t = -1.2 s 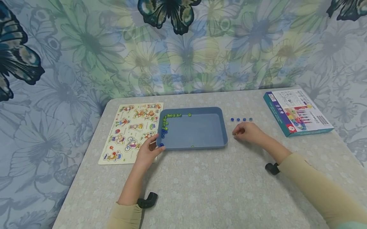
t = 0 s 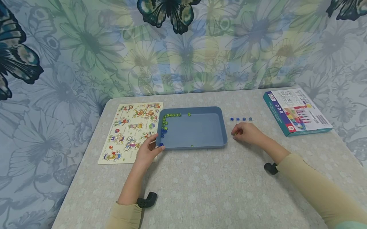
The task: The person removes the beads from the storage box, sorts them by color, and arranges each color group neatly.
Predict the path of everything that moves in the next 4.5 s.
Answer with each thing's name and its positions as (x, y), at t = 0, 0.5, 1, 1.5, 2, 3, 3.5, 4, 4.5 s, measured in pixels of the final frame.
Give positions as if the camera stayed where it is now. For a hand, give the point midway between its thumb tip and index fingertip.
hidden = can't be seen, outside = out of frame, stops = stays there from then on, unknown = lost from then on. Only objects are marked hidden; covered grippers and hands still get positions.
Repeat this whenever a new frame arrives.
right hand: (228, 136) (227, 135) (227, 135) (228, 134) (227, 130) (183, 134) (161, 143) (156, 146) (157, 147)

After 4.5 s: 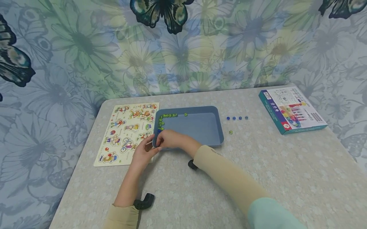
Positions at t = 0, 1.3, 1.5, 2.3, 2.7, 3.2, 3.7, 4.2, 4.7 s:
blue glass bead: (158, 144) (182, 138) (198, 134) (252, 116) stops
right hand: (154, 147) (177, 140) (194, 135) (247, 117) (246, 118) (246, 117) (243, 108) (209, 112) (177, 143)

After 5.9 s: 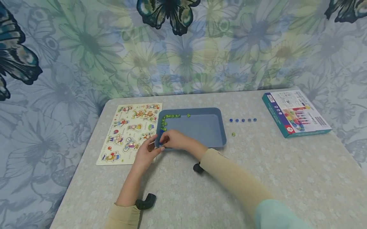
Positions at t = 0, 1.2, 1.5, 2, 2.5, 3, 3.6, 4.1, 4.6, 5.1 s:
green glass bead: hidden (164, 141) (171, 140) (193, 133) (234, 124) (238, 134) stops
right hand: (156, 145) (160, 144) (166, 141) (188, 133) (229, 125) (234, 135) (232, 135) (233, 135) (232, 133) (226, 116)

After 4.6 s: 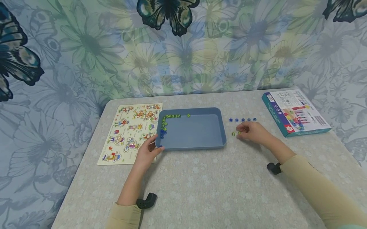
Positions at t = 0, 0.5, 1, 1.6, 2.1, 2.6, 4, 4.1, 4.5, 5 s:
blue glass bead: hidden hidden hidden hidden hidden hidden (186, 133) (194, 131) (238, 124) (257, 123)
right hand: (232, 133) (226, 116) (190, 139) (166, 145) (157, 146) (157, 146) (181, 134) (189, 133) (232, 125) (251, 124)

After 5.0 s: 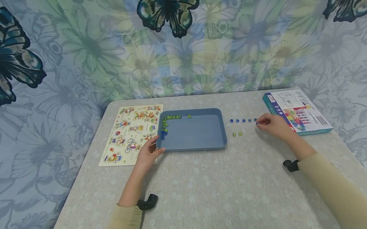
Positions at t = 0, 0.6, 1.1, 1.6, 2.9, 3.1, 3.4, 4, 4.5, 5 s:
right hand: (252, 125) (256, 120) (255, 120) (255, 120) (203, 130) (199, 139) (189, 145) (161, 140) (157, 140) (158, 141)

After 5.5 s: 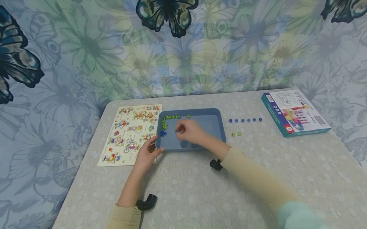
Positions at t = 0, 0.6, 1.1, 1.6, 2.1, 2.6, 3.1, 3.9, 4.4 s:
blue glass bead: (177, 131) (245, 110) (266, 119) stops
right hand: (172, 133) (240, 111) (261, 119) (260, 121) (261, 118) (240, 108) (186, 129) (158, 135) (166, 135)

